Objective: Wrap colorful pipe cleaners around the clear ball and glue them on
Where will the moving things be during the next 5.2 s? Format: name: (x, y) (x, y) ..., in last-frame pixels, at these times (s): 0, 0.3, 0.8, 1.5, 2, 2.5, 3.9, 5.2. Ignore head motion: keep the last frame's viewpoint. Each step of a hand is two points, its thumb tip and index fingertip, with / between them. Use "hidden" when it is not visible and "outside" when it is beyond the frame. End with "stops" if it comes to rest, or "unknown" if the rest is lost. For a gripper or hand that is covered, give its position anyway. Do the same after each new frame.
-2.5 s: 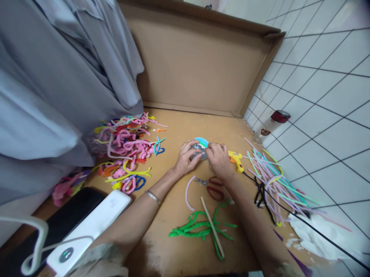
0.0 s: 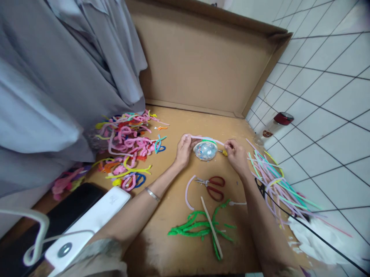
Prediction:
long pale pink pipe cleaner: (207, 138) (209, 140) (208, 140) (210, 140) (209, 141) (208, 141) (205, 144) (205, 148)
left hand: (190, 135)/(192, 139) (194, 136)/(193, 142) (193, 138)/(191, 144) (198, 149)/(197, 151) (201, 151)/(197, 152) (199, 152)/(196, 153) (189, 150)/(188, 148) (203, 148)/(202, 150)
right hand: (226, 146)/(224, 148) (229, 144)/(227, 147) (221, 148)/(219, 150) (225, 142)/(227, 146) (225, 142)/(227, 146) (223, 144)/(224, 146) (217, 146)/(218, 148) (209, 151)/(209, 153)

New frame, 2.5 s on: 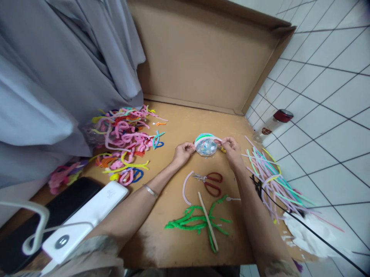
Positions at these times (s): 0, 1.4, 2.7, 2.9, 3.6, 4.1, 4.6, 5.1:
long pale pink pipe cleaner: (206, 138) (203, 140) (204, 144) stops
left hand: (197, 148)/(195, 149) (188, 146)/(187, 144) (201, 144)/(200, 146) (201, 146)/(200, 150) (197, 146)/(196, 149) stops
right hand: (221, 140)/(223, 143) (215, 142)/(216, 145) (207, 147)/(207, 149) (206, 147)/(207, 148) (212, 148)/(210, 141) (210, 148)/(207, 143) (208, 148)/(206, 145) (208, 149)/(204, 148)

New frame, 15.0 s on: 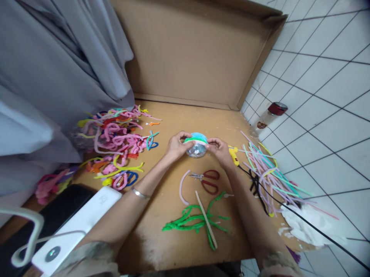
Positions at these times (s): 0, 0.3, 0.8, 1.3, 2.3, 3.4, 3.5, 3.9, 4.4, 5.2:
clear ball partly wrapped in blue and green pipe cleaners: (197, 145) (196, 145) (197, 145) (197, 145) (200, 147) (201, 146) (200, 146) (202, 147) (204, 147) (201, 147)
left hand: (195, 142)/(192, 137) (195, 143)/(192, 138) (195, 143)/(192, 138) (196, 143)/(192, 138) (197, 145)/(198, 139) (199, 145)/(201, 139) (199, 145)/(201, 139) (202, 146)/(204, 141) (200, 145)/(191, 136) (201, 147)/(196, 140)
right hand: (204, 145)/(207, 142) (204, 145)/(207, 143) (206, 145)/(208, 144) (206, 145)/(208, 144) (200, 145)/(204, 136) (203, 142)/(205, 136) (207, 139)/(205, 136) (199, 144)/(204, 134) (202, 143)/(208, 134) (201, 148)/(205, 135)

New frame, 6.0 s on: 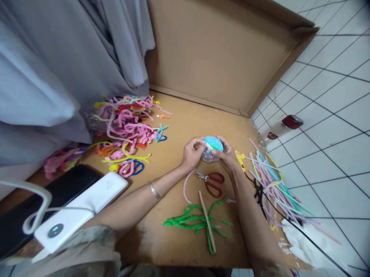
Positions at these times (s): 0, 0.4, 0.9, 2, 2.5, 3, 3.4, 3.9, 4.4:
clear ball partly wrapped in blue and green pipe cleaners: (212, 149) (211, 149) (211, 149) (209, 148) (210, 145) (210, 146) (209, 147) (209, 148) (201, 143)
left hand: (205, 144)/(204, 145) (205, 144)/(203, 145) (206, 144)/(200, 141) (207, 146)/(202, 139) (209, 144)/(202, 135) (218, 157)/(203, 135) (217, 155)/(203, 135) (215, 154)/(205, 136) (207, 146)/(196, 131)
right hand: (211, 151)/(215, 137) (211, 151)/(215, 137) (212, 150)/(217, 138) (210, 149)/(217, 140) (210, 147)/(219, 137) (211, 146)/(221, 139) (211, 145)/(219, 142) (211, 143)/(219, 142) (228, 153)/(236, 158)

